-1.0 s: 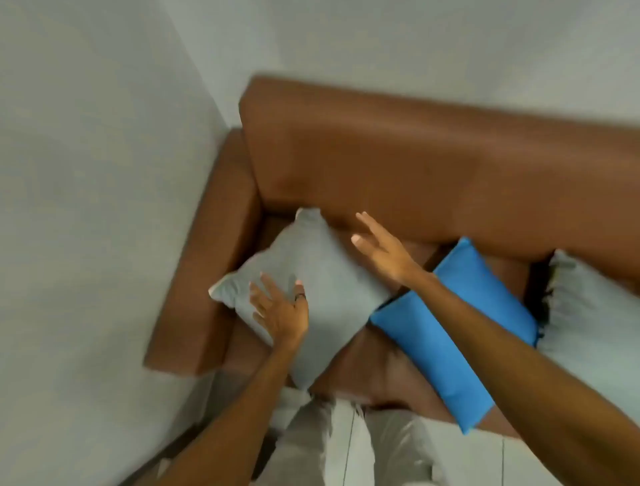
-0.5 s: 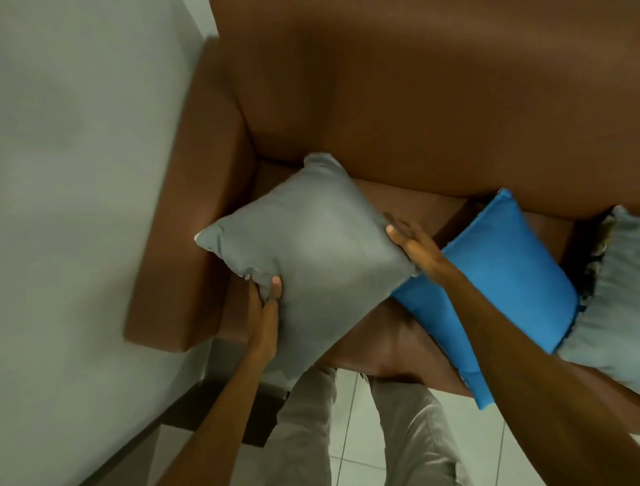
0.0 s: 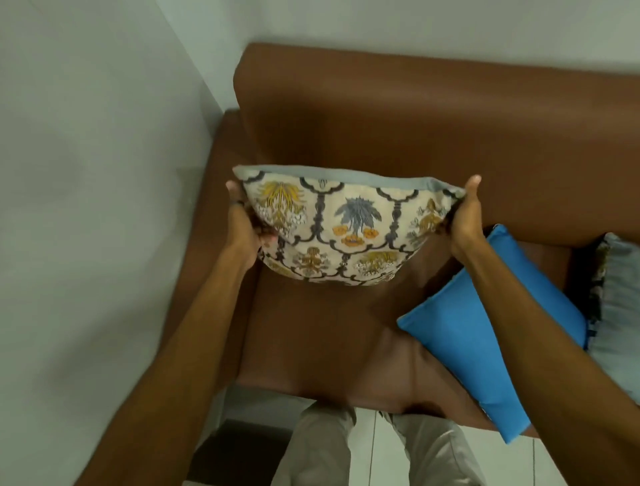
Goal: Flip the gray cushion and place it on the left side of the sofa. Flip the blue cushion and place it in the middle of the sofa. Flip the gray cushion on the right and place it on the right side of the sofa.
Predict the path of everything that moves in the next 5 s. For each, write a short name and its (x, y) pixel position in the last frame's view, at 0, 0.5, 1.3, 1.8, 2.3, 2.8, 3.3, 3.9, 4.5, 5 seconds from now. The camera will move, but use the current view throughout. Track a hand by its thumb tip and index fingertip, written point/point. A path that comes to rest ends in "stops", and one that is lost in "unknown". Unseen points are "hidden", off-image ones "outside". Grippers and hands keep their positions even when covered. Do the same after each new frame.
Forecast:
gray cushion with cream floral front: (345, 223) (335, 203) (345, 207) stops
blue cushion with fan-patterned front: (492, 326) (492, 326) (492, 326) (496, 321) (501, 332) (541, 260) (527, 230) (514, 233) stops
gray cushion with cream floral front: (617, 311) (617, 311) (617, 311) (617, 311) (617, 311) (617, 311) (617, 311) (603, 337) outside outside
left hand: (228, 181)/(274, 196) (254, 135)/(254, 135) (323, 155)/(282, 140) (495, 307)/(480, 274) (481, 311)/(455, 286) (481, 214)/(482, 221) (526, 226)/(489, 197) outside/(632, 320) outside outside
right hand: (471, 176)/(421, 204) (430, 156)/(422, 161) (425, 173)/(443, 145) (553, 316)/(574, 310) (584, 342)/(592, 338) outside/(637, 232) (574, 226)/(590, 200) outside unknown

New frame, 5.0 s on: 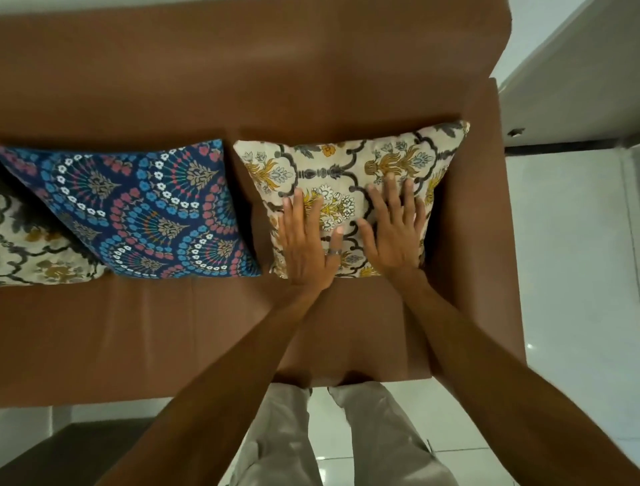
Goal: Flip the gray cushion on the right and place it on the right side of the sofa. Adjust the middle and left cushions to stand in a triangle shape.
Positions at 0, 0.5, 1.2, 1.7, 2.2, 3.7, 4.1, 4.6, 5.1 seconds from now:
gray cushion with cream floral front: (38, 248) (38, 248) (38, 248) (38, 248) (38, 248) (38, 248) outside outside outside
blue cushion with fan-patterned front: (145, 210) (145, 210) (145, 210) (145, 210) (126, 214) outside outside stops
gray cushion with cream floral front: (350, 203) (347, 208) (349, 160) (382, 179) stops
left hand: (337, 227)/(316, 199) (294, 212)/(249, 187) (326, 262)/(316, 231) (252, 275)/(217, 250) (111, 250)/(74, 203) (51, 245)/(26, 227) outside outside outside
right hand: (361, 215)/(376, 183) (404, 198)/(431, 178) (388, 173)/(411, 122) (309, 237)/(320, 231) (146, 248)/(196, 207) outside/(79, 145) outside outside outside

